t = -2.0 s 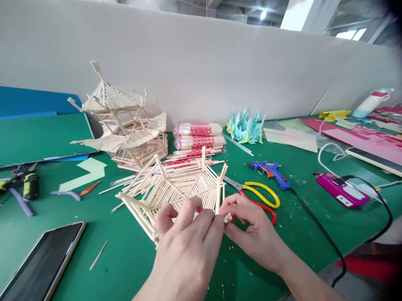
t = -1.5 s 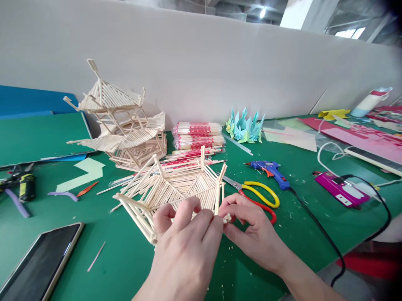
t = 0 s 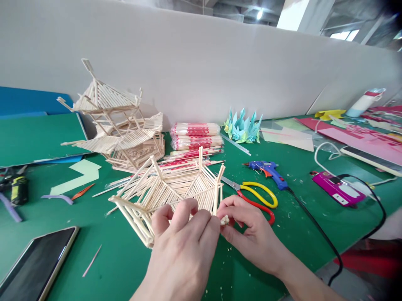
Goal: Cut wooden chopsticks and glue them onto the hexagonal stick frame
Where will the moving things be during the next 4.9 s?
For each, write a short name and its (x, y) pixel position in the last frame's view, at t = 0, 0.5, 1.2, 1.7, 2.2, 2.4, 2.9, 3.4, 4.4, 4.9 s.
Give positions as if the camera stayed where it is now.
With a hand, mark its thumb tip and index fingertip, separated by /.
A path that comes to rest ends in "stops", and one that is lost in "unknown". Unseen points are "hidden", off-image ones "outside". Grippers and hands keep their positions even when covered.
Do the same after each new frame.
hexagonal wooden stick frame: (175, 202) (175, 202) (172, 202) (173, 203) (174, 202) (171, 204) (168, 211) (172, 203) (167, 211) (164, 216)
left hand: (208, 227)/(219, 229) (208, 224)/(217, 231) (212, 226)/(219, 227) (213, 228)/(223, 226) (226, 237)/(222, 229) (218, 228)/(222, 228) (220, 230)/(218, 237) (218, 225)/(223, 230) (218, 228)/(217, 240) (165, 258)/(170, 227)
right hand: (219, 228)/(212, 230) (219, 227)/(213, 231) (218, 228)/(215, 232) (218, 227)/(214, 233) (219, 226)/(217, 234) (218, 228)/(215, 232) (221, 231)/(215, 227) (219, 227)/(216, 234) (221, 232)/(213, 228) (234, 235)/(231, 203)

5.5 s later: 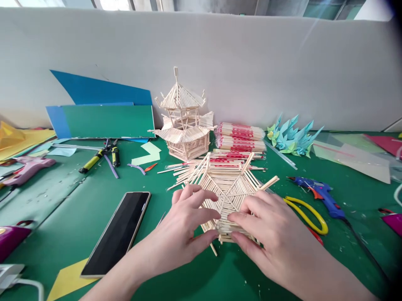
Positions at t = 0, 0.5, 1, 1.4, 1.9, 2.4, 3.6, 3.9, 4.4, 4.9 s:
hexagonal wooden stick frame: (226, 199) (223, 193) (223, 190) (227, 192) (235, 194) (236, 205) (224, 223) stops
left hand: (215, 230)/(223, 227) (216, 226)/(226, 229) (216, 223)/(226, 232) (217, 228)/(225, 222) (225, 221)/(224, 230) (220, 235)/(226, 211) (221, 233)/(230, 225) (224, 233)/(228, 226) stops
right hand: (236, 231)/(233, 232) (232, 223)/(234, 234) (232, 225)/(232, 235) (239, 230)/(233, 225) (289, 241)/(284, 220) (277, 241)/(275, 223) (233, 233)/(233, 225) stops

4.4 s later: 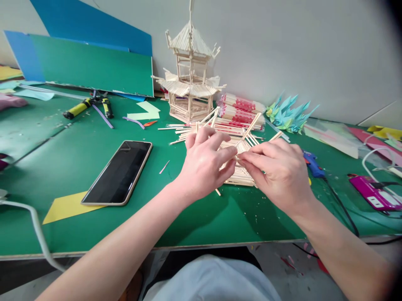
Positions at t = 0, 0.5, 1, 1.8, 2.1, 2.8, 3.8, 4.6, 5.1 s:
hexagonal wooden stick frame: (234, 152) (234, 153) (235, 151) (235, 147) (231, 154) (235, 158) (241, 154) (243, 151) (249, 144)
left hand: (235, 158)/(234, 157) (235, 159)/(235, 156) (239, 166)/(237, 151) (235, 158)/(237, 150) (208, 164)/(208, 154) (223, 169)/(223, 170) (232, 161)/(230, 163) (242, 155)/(236, 159) (250, 155)/(254, 153)
right hand: (242, 159)/(240, 158) (242, 159)/(240, 158) (242, 160)/(240, 154) (243, 157)/(239, 156) (273, 166)/(296, 133) (260, 180)/(266, 170) (265, 177)/(267, 170) (272, 176)/(273, 165) (284, 167)/(282, 155)

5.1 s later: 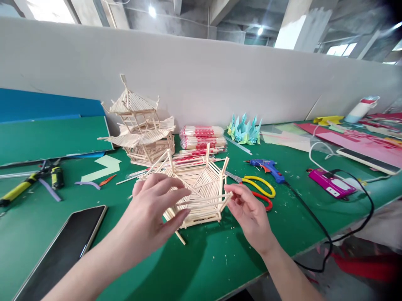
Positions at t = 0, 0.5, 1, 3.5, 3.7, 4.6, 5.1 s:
hexagonal wooden stick frame: (193, 189) (190, 183) (191, 181) (185, 178) (188, 181) (188, 183) (189, 190)
left hand: (189, 206)/(195, 200) (223, 198)/(226, 198) (225, 197)/(228, 199) (209, 200)/(213, 195) (223, 197)/(225, 197) (226, 199)/(221, 207) (193, 201)/(198, 200)

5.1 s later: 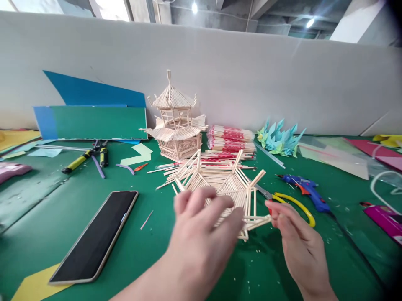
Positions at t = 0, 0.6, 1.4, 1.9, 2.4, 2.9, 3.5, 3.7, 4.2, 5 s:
single wooden chopstick: hidden (189, 263) (189, 263) (189, 263) (189, 263) (189, 263) (191, 227) (189, 228) (169, 228) (161, 219)
left hand: (235, 219)/(241, 219) (196, 226)/(198, 214) (199, 221)/(204, 214) (197, 219)/(206, 211) (184, 221)/(191, 207) (182, 221)/(187, 217) (181, 232)/(191, 230) (184, 236)/(191, 234) (172, 231)/(177, 236) (206, 223)/(208, 223)
right hand: (277, 219)/(269, 206) (246, 225)/(239, 218) (228, 218)/(221, 214) (270, 225)/(265, 208) (260, 226)/(259, 208) (263, 233)/(263, 215) (266, 229)/(265, 213) (267, 231)/(266, 214) (262, 232)/(262, 215) (250, 228)/(246, 222)

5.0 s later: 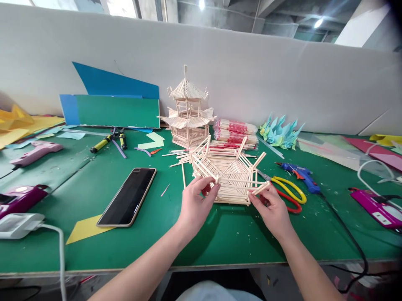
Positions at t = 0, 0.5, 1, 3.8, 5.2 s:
single wooden chopstick: (184, 177) (184, 177) (184, 177) (184, 185) (175, 161)
left hand: (217, 185)/(218, 186) (218, 183)/(219, 185) (206, 187)/(205, 180) (185, 177)/(181, 185) (168, 179)/(169, 181)
right hand: (250, 195)/(247, 193) (250, 196)/(247, 193) (253, 197)/(253, 189) (292, 173)/(300, 164) (290, 186)/(288, 180)

